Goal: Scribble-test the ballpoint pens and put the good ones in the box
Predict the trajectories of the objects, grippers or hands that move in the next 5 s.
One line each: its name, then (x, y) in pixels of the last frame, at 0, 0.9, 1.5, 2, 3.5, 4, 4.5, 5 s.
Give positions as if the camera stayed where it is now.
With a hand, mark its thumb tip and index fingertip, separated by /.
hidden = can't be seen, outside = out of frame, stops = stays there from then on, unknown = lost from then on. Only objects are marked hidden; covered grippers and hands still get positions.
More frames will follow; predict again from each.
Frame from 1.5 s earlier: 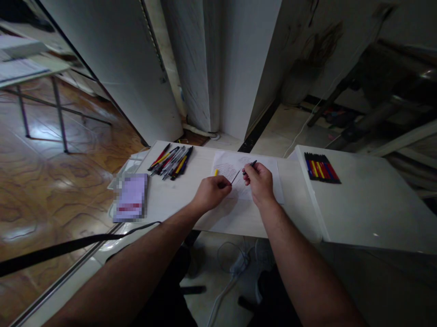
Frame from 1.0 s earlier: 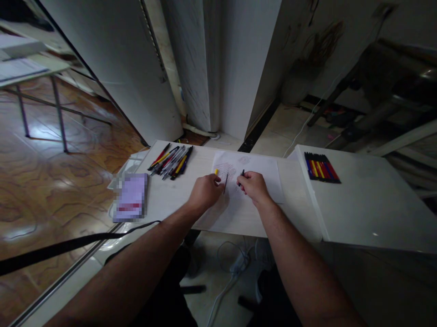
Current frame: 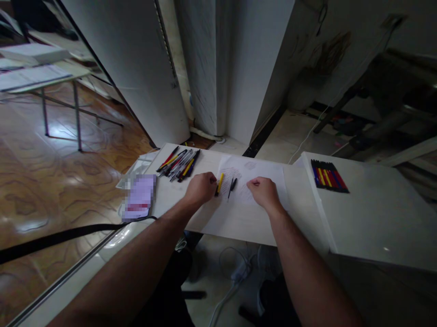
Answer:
right hand: (249, 183)/(249, 185) (261, 188)/(260, 181) (261, 188)/(260, 181) (261, 189)/(260, 182) (266, 182)/(261, 181) (264, 186)/(259, 187) stops

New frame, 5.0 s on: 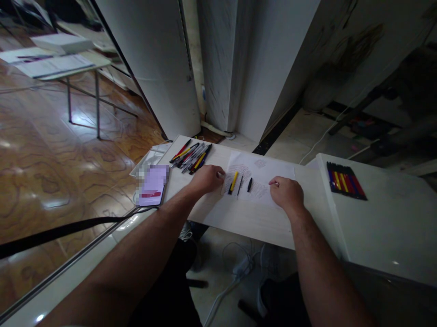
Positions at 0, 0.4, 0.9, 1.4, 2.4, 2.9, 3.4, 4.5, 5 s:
yellow pen barrel: (234, 183) (234, 183) (234, 183) (234, 183) (234, 183) (234, 183) (234, 183) (230, 171) (228, 172)
right hand: (275, 186)/(270, 185) (275, 186)/(271, 187) (275, 185)/(269, 185) (274, 188)/(269, 187) (270, 186)/(269, 180) (269, 186)/(267, 181) (266, 182)/(265, 178) (249, 185)/(246, 186) (237, 194)/(237, 196)

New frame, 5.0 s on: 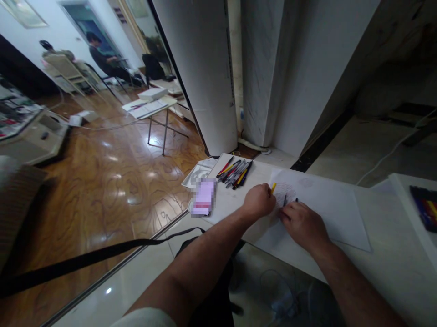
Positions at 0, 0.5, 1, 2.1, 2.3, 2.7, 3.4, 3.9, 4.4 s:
yellow pen barrel: (273, 189) (274, 191) (274, 190) (273, 189) (276, 189) (288, 194) (290, 198) stops
thin ink refill: (285, 201) (284, 202) (281, 204) (278, 203) (290, 197) (322, 187) (311, 189) (312, 192) (313, 194)
left hand: (270, 197)/(269, 194) (271, 197)/(270, 196) (271, 198)/(270, 197) (271, 197)/(270, 197) (271, 196)/(271, 196) (282, 200)/(282, 201) (285, 203)/(286, 202) stops
right hand: (283, 213)/(282, 215) (284, 213)/(285, 217) (285, 213)/(285, 215) (289, 212)/(285, 209) (295, 207)/(291, 202) (311, 191)/(310, 193) (304, 192)/(304, 190) (307, 190)/(309, 189) (308, 190)/(310, 192)

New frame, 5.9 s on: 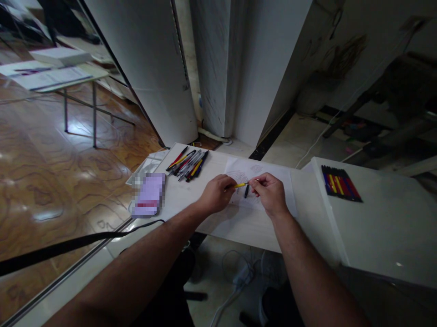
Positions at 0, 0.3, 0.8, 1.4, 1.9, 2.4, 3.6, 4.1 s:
yellow pen barrel: (240, 185) (238, 182) (228, 173) (229, 174) (231, 175) (236, 180) stops
thin ink refill: (254, 181) (248, 175) (232, 162) (233, 163) (236, 165) (245, 172) (248, 175) (249, 175)
left hand: (232, 189)/(236, 189) (234, 187)/(236, 186) (227, 181)/(227, 181) (227, 181)/(226, 182) (227, 183)/(227, 183) (231, 185)/(233, 184) stops
right hand: (250, 180)/(253, 182) (250, 178)/(252, 175) (240, 192)/(238, 194) (239, 195)/(237, 197) (246, 186)/(241, 183) (263, 173)/(263, 173) (265, 172)/(266, 173) (266, 171)/(267, 172)

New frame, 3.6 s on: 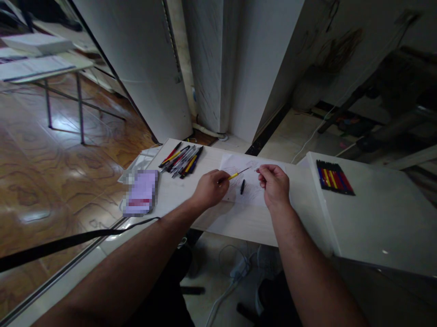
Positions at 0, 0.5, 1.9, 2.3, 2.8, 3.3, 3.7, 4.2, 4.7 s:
thin ink refill: (244, 171) (244, 170) (246, 172) (246, 172) (246, 173) (245, 174) (245, 175) (239, 166) (236, 163)
right hand: (261, 167)/(262, 168) (261, 166)/(262, 167) (260, 165)/(262, 167) (257, 167)/(257, 167) (253, 169)/(253, 168) (249, 171)/(250, 172) (249, 171)/(250, 172) (250, 174)/(249, 173) (241, 188)/(244, 182)

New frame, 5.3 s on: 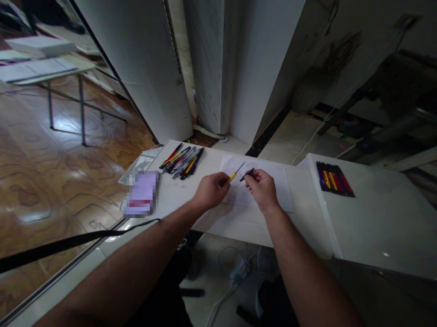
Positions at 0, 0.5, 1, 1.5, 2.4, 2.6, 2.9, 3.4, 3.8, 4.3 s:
thin ink refill: (240, 167) (243, 172) (243, 172) (243, 172) (245, 174) (245, 174) (242, 176) hidden hidden hidden
black pen grip section: (247, 174) (245, 174) (245, 175) (260, 169) (259, 169) (256, 170) (252, 172) (247, 174) stops
right hand: (245, 176)/(246, 175) (243, 176)/(245, 176) (243, 177)/(245, 176) (258, 171)/(262, 167) (261, 169)/(264, 167) (256, 170)/(259, 168) (253, 171)/(255, 170) (249, 173)/(251, 172) stops

